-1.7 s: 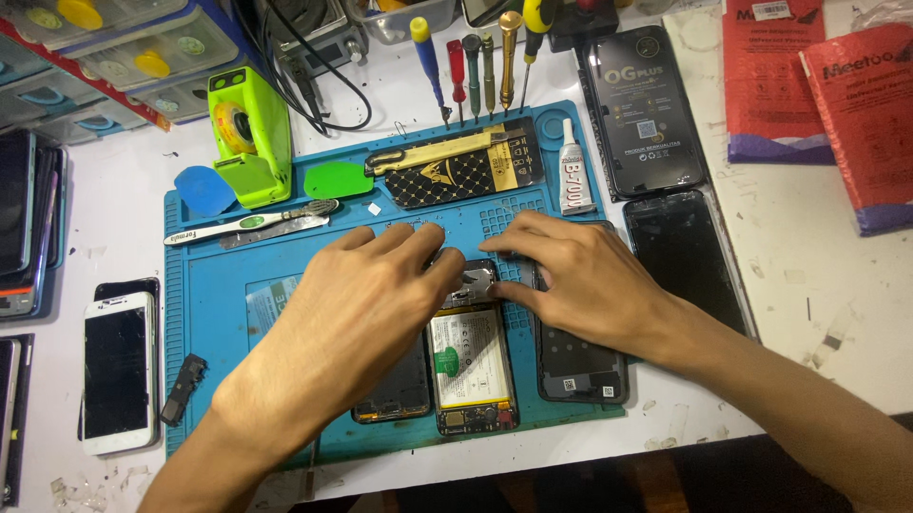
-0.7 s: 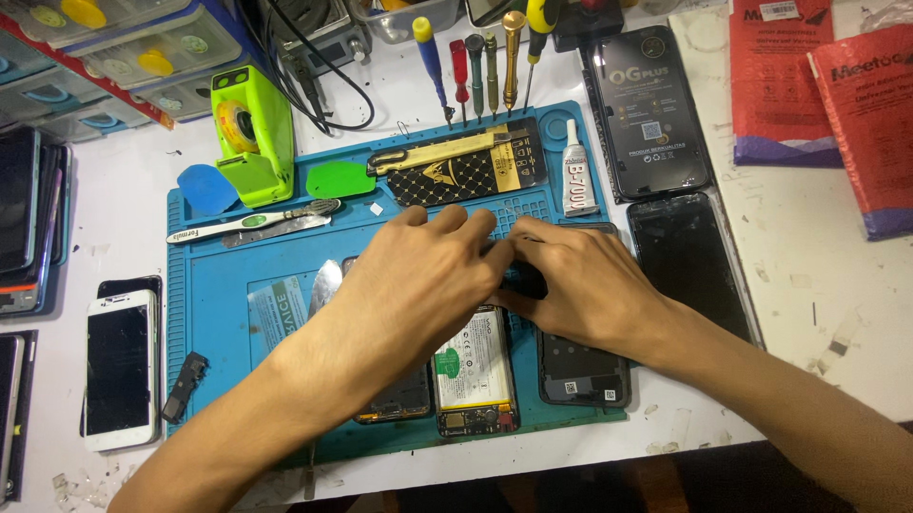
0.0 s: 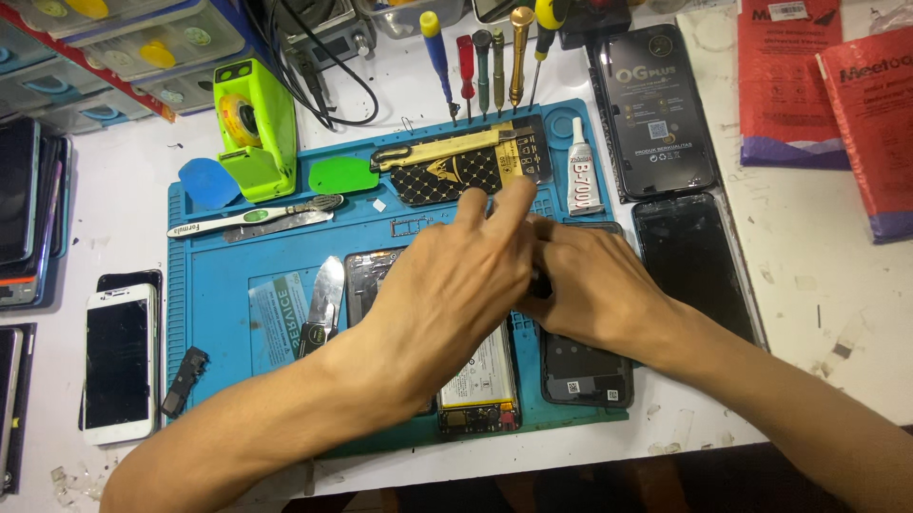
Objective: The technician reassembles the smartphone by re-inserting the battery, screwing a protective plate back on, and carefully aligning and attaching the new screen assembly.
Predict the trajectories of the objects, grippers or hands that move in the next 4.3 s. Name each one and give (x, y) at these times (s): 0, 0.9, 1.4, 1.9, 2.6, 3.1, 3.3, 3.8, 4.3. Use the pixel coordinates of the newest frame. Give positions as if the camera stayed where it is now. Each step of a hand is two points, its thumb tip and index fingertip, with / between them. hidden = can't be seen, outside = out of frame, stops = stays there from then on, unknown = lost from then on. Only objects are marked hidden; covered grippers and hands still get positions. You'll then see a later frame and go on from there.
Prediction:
silver and black protective plate: hidden (487, 294) (484, 295) (478, 293) (469, 289) stops
left hand: (480, 248)/(503, 242) (467, 251)/(479, 266) (477, 256)/(488, 257) (466, 266)/(474, 265) (410, 281)/(453, 262) (406, 279)/(439, 268) (388, 282)/(433, 273) stops
right hand: (517, 290)/(530, 269) (508, 292)/(521, 265) (516, 285)/(522, 273) (507, 282)/(514, 259) (500, 284)/(503, 283) (495, 284)/(500, 285) (491, 286)/(498, 287) (490, 283)/(496, 284) (491, 279)/(498, 281)

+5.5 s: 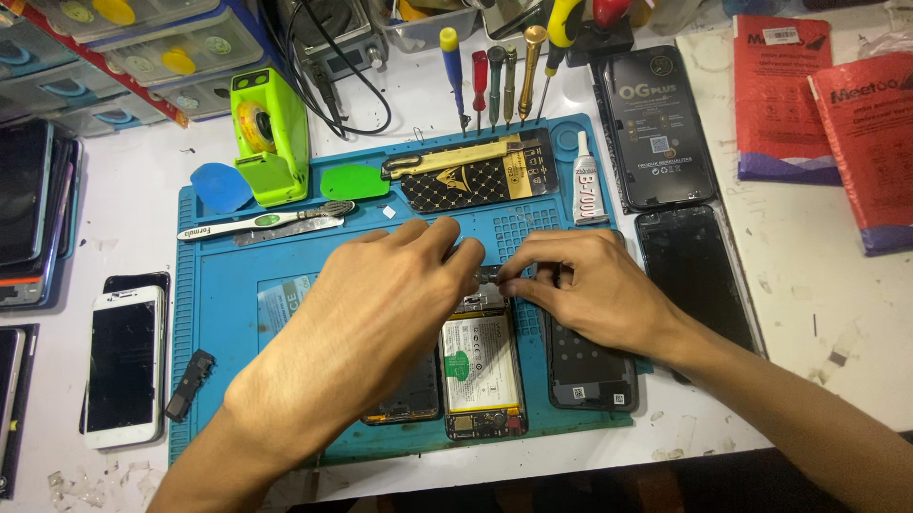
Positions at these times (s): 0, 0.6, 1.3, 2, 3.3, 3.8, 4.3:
left hand: (419, 291)/(453, 283) (412, 297)/(451, 283) (404, 299)/(452, 288) (407, 300)/(454, 288) (411, 271)/(436, 268) (430, 275)/(455, 263) (411, 277)/(454, 256)

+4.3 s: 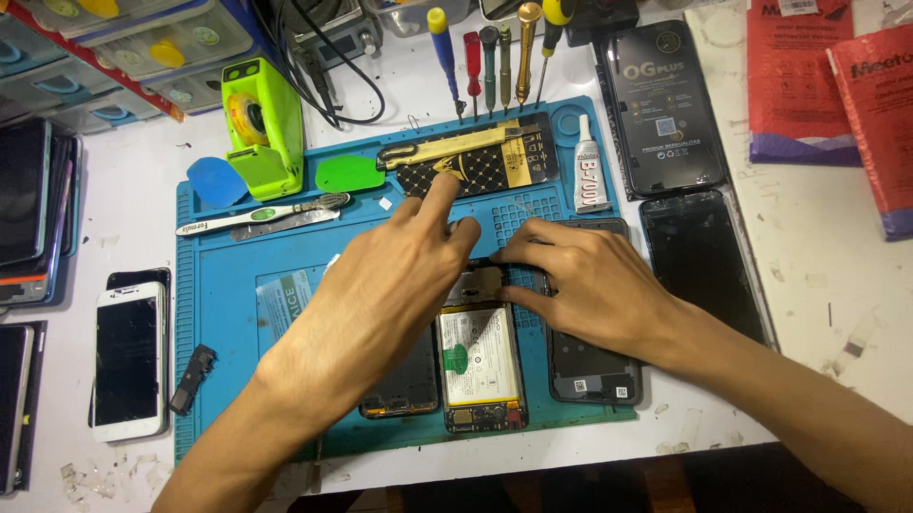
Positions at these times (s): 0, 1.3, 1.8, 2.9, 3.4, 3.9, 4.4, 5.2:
left hand: (406, 269)/(450, 248) (433, 254)/(435, 250) (432, 251)/(430, 240) (402, 256)/(430, 231) (437, 263)/(458, 258) (433, 266)/(456, 263) (425, 277)/(461, 264) (434, 291)/(471, 265)
right hand: (505, 296)/(501, 263) (505, 293)/(493, 259) (505, 297)/(495, 261) (504, 296)/(494, 260) (506, 282)/(502, 271) (500, 281)/(496, 273) stops

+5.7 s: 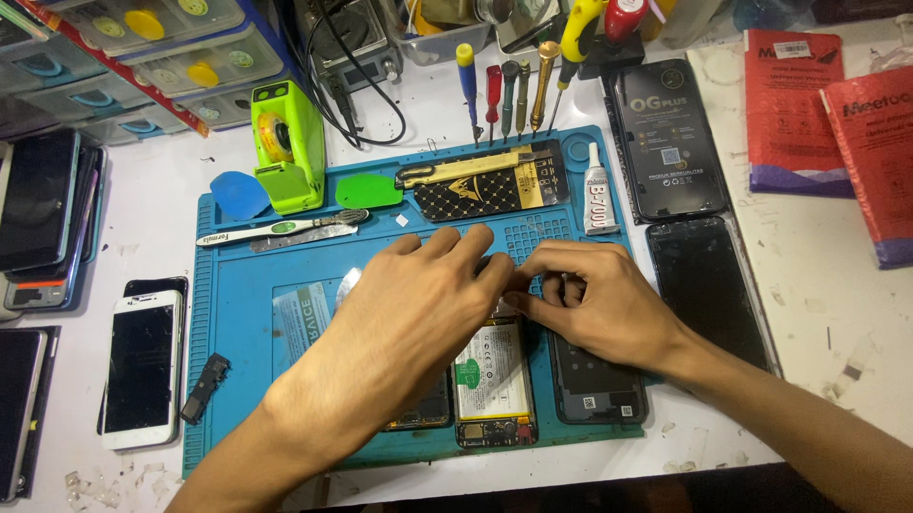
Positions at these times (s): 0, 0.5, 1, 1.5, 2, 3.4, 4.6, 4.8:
left hand: (449, 300)/(483, 284) (432, 297)/(473, 284) (426, 309)/(483, 279) (428, 300)/(483, 273) (415, 303)/(476, 275) (433, 290)/(457, 280) (415, 307)/(466, 272) (412, 304)/(477, 278)
right hand: (507, 300)/(513, 296) (512, 297)/(511, 294) (509, 295)/(509, 295) (512, 294)/(512, 290) (513, 286)/(511, 286) (511, 310)/(501, 278) (513, 314)/(510, 278) (517, 312)/(510, 277)

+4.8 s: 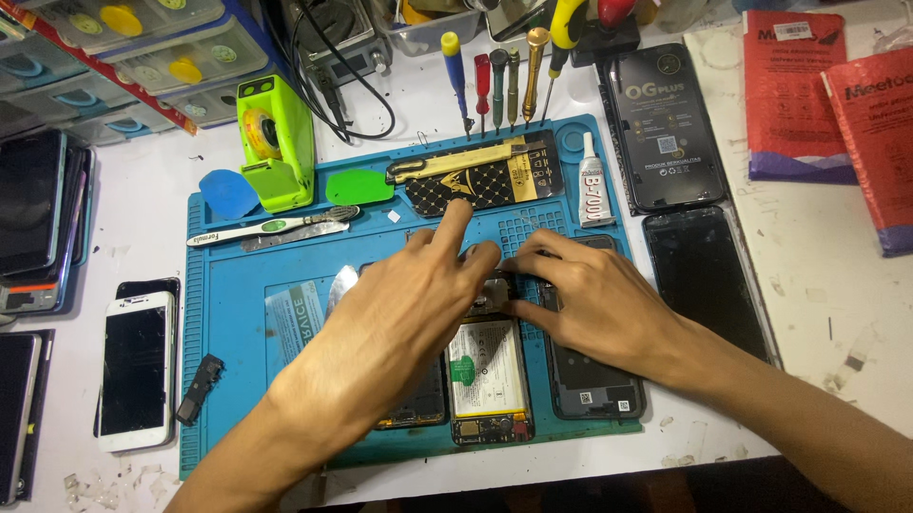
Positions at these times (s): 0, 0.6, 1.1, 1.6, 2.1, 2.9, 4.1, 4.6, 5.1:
left hand: (404, 301)/(469, 274) (434, 275)/(452, 261) (438, 275)/(446, 272) (448, 289)/(471, 281) (436, 282)/(454, 275) (424, 279)/(447, 265) (429, 295)/(450, 286) (430, 291)/(446, 288) (422, 298)/(454, 290)
right hand: (511, 308)/(504, 272) (515, 309)/(502, 270) (512, 307)/(502, 268) (511, 306)/(507, 273) (510, 306)/(504, 269) (508, 307)/(498, 266) (504, 295)/(504, 301) stops

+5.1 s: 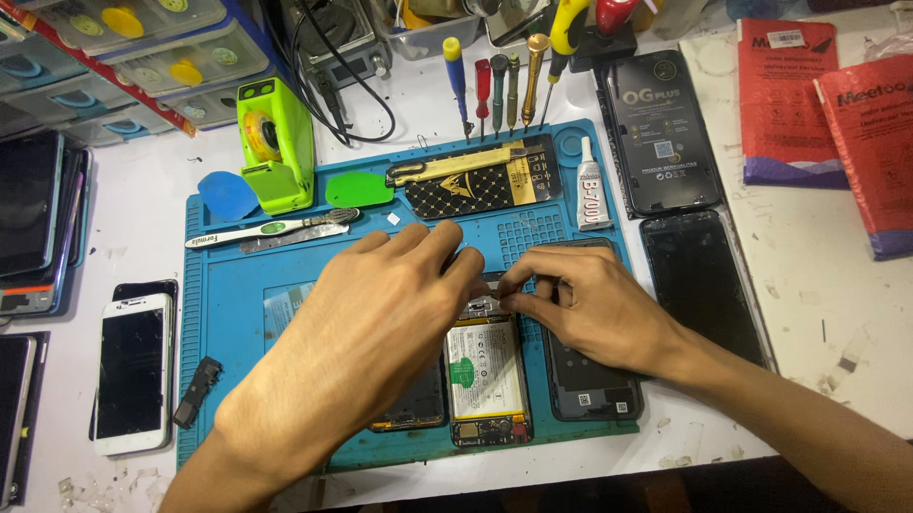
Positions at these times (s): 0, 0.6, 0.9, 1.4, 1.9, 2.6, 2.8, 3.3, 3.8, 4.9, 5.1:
silver and black protective plate: (481, 299) (499, 306) (507, 308) hidden hidden hidden hidden hidden hidden (483, 300) (482, 299)
left hand: (424, 300)/(455, 292) (458, 305)/(472, 304) (452, 312)/(502, 284) (447, 331)/(497, 299) (464, 321)/(502, 298) (480, 303)/(494, 301) (493, 303)/(500, 294) (497, 312)/(521, 300) (481, 309)/(504, 310) (421, 316)/(461, 301) (413, 320)/(462, 300)
right hand: (501, 304)/(503, 300) (539, 291)/(504, 295) (521, 306)/(514, 290) (520, 301)/(507, 283) (529, 297)/(511, 282) (527, 296)/(521, 286) (540, 299)/(530, 288) (566, 303)/(540, 300) (558, 302)/(542, 300) (497, 323)/(497, 315) (501, 313)/(499, 312)

